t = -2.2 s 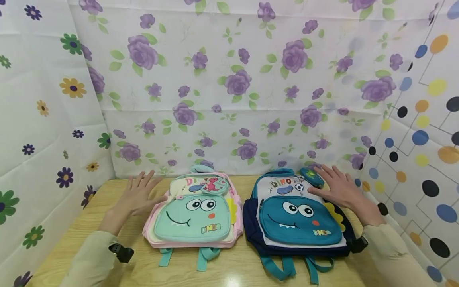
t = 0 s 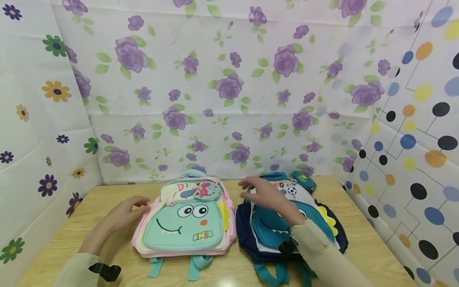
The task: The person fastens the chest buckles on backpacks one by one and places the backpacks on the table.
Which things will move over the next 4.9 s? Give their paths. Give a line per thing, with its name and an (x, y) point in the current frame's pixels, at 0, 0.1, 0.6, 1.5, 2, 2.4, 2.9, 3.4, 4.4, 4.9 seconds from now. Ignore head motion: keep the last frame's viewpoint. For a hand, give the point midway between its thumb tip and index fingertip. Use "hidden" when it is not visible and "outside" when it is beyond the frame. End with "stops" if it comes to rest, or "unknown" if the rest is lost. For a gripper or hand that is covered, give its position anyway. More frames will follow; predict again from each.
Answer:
pink and mint dinosaur backpack: (185, 219) (185, 219) (185, 219) (185, 219) (180, 219) (178, 219) (173, 218) (171, 216) (170, 212) (168, 208)
left hand: (150, 202) (150, 202) (149, 204) (150, 205) (148, 203) (146, 202) (142, 199) (139, 195) (138, 184) (137, 179)
right hand: (236, 189) (232, 191) (219, 199) (209, 215) (203, 218) (200, 220) (196, 222) (195, 222) stops

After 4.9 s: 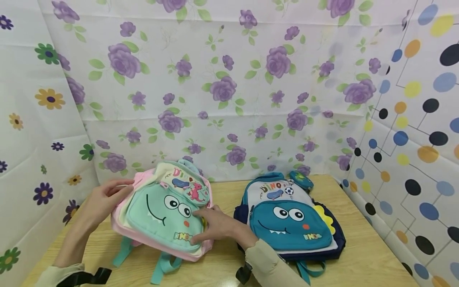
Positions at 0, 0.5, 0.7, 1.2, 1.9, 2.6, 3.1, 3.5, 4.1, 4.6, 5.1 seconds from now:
pink and mint dinosaur backpack: (164, 211) (164, 209) (164, 206) (167, 204) (166, 203) (169, 202) (174, 202) (179, 202) (185, 202) stops
left hand: (133, 183) (137, 178) (140, 175) (149, 168) (162, 166) (177, 164) (187, 164) (195, 166) (204, 167) stops
right hand: (189, 224) (187, 223) (186, 223) (183, 222) (178, 223) (180, 219) (197, 198) (202, 188) (208, 185) (209, 184) (212, 183)

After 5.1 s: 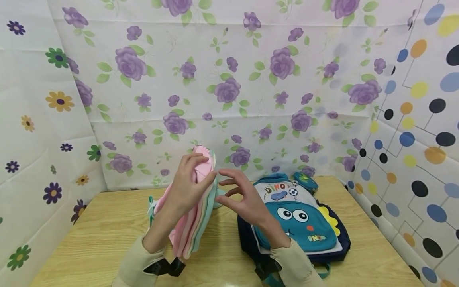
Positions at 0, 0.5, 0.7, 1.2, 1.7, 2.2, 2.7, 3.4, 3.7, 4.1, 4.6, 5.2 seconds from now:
pink and mint dinosaur backpack: (191, 203) (193, 203) (194, 203) (197, 204) (198, 204) (203, 204) (206, 205) (207, 208) (205, 209) (199, 213) (194, 218) (190, 220)
left hand: (211, 166) (214, 167) (216, 168) (220, 170) (220, 172) (210, 172) (180, 177) (170, 191) (169, 200) (168, 204) (164, 205) (163, 207)
right hand: (216, 183) (218, 184) (219, 183) (221, 184) (223, 183) (226, 182) (231, 180) (236, 178) (235, 183) (231, 192) (226, 205) (222, 215)

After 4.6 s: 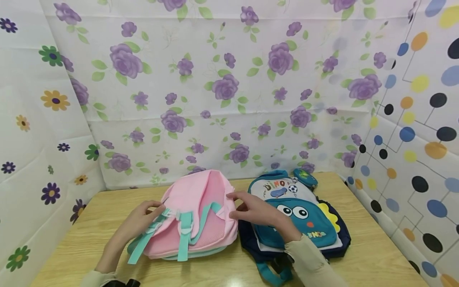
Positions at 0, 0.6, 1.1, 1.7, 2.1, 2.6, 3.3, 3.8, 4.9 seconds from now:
left hand: (164, 204) (162, 206) (162, 208) (166, 207) (167, 208) (165, 210) (167, 217) (168, 217) (165, 215)
right hand: (225, 203) (222, 213) (224, 214) (213, 204) (202, 208) (192, 212) (177, 220) (174, 222) (178, 217)

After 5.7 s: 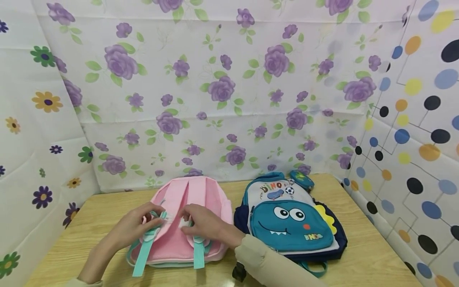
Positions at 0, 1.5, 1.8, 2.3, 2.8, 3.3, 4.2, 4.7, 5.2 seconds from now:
left hand: (164, 216) (169, 211) (171, 213) (172, 214) (175, 217) (177, 216) (194, 217) (208, 216) (222, 217)
right hand: (180, 220) (180, 212) (178, 211) (177, 210) (178, 214) (188, 214) (214, 210) (231, 205) (247, 204)

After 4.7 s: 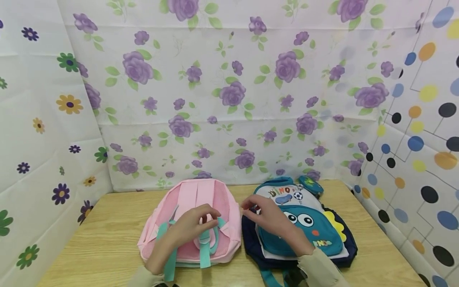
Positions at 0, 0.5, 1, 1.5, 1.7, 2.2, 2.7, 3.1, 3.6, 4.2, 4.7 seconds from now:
left hand: (217, 218) (230, 219) (244, 223) (256, 223) (257, 223) (260, 226) (264, 228) (264, 229) (264, 232) (268, 235) (268, 234)
right hand: (240, 208) (256, 207) (270, 206) (285, 205) (291, 202) (303, 202) (314, 202) (316, 205) (317, 205) (319, 202) (321, 195)

